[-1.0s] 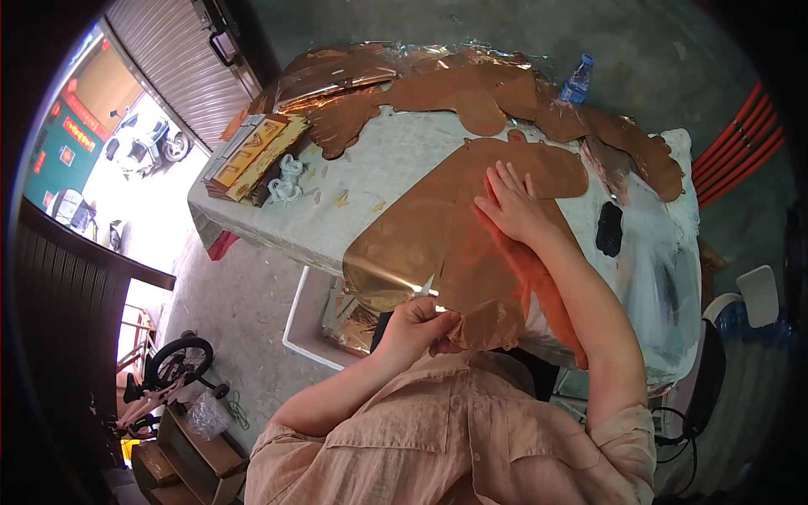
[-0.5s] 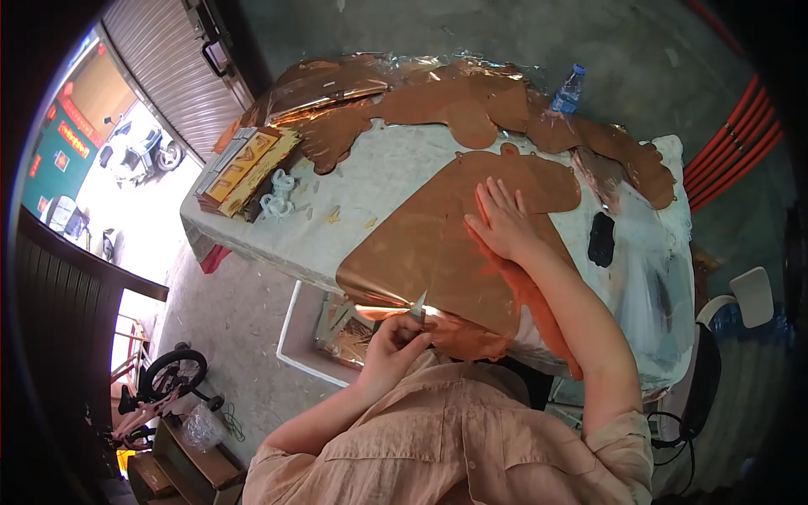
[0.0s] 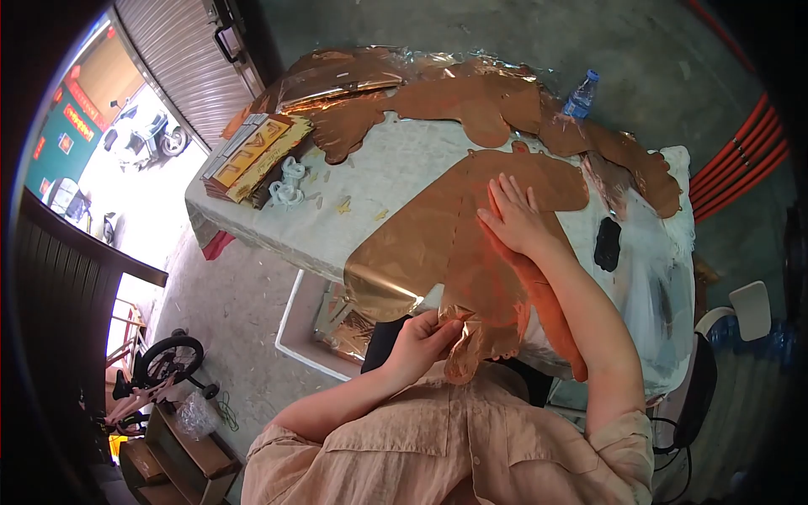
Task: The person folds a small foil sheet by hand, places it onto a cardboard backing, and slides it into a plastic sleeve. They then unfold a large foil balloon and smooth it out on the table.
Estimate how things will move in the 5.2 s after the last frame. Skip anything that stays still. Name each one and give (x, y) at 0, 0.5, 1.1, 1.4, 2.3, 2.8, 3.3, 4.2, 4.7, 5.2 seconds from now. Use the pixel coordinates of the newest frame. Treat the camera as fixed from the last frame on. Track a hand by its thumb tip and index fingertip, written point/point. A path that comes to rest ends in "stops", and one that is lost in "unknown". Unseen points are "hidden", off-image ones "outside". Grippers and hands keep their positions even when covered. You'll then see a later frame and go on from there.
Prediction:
large copper foil balloon: (467, 245) (468, 243) (464, 243) (461, 243) (466, 241) (464, 243) (466, 242) (465, 243) (472, 239) (483, 235)
left hand: (457, 318)/(464, 324) (455, 325)/(461, 334) (457, 323)/(463, 331) (459, 322)/(459, 333) (449, 320)/(449, 333) (447, 322)/(449, 332) (448, 323)/(452, 330) (446, 323)/(449, 333) (435, 339)/(433, 348) (476, 190)/(479, 184)
right hand: (480, 212)/(495, 179) (472, 217)/(480, 194) (471, 201)/(473, 177) (467, 204)/(469, 181) (470, 206)/(471, 176) (472, 200)/(473, 173) (481, 216)/(489, 183) unknown

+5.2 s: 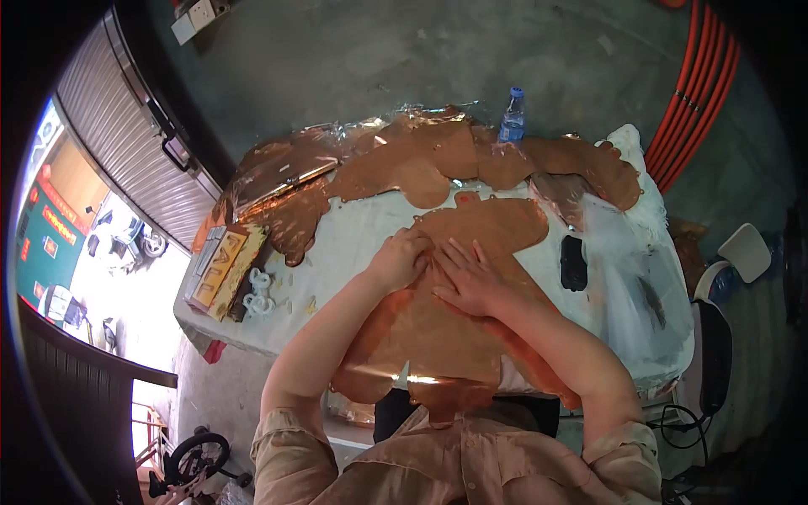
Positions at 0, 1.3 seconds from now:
large copper foil balloon: (444, 298) (460, 300)
left hand: (425, 258)/(428, 250) (467, 268)/(470, 246)
right hand: (435, 289)/(440, 250) (459, 331)/(465, 283)

